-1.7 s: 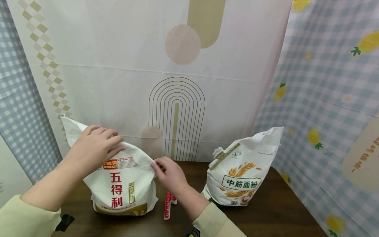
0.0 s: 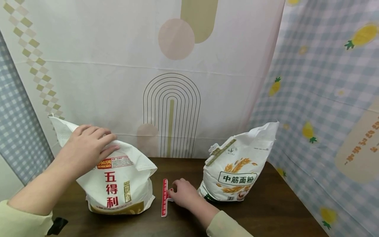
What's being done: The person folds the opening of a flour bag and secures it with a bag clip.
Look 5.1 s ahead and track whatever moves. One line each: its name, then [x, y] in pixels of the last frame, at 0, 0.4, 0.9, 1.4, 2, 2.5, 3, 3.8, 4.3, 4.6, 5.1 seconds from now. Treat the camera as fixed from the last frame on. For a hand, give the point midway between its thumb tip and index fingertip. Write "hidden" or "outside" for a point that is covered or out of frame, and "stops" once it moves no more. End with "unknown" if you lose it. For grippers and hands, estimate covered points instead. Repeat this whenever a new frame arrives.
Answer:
red and white bag clip: [166, 197] [166, 197] [171, 195] [173, 190] [176, 192] [175, 186] [173, 177] [168, 160] [165, 153] [165, 148] [163, 144]
right hand: [172, 189] [173, 194] [177, 189] [177, 185] [178, 186] [177, 180] [176, 174] [173, 158] [172, 152] [171, 148] [171, 144]

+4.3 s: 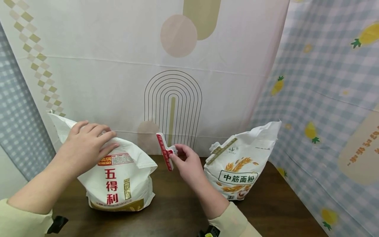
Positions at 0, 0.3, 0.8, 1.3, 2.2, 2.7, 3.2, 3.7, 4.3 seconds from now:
red and white bag clip: [166, 151] [165, 146] [164, 142] [153, 149] [143, 152] [139, 154] [136, 155] [134, 152] [134, 151]
right hand: [172, 150] [172, 146] [171, 142] [161, 148] [150, 151] [146, 153] [143, 152] [143, 153] [143, 150]

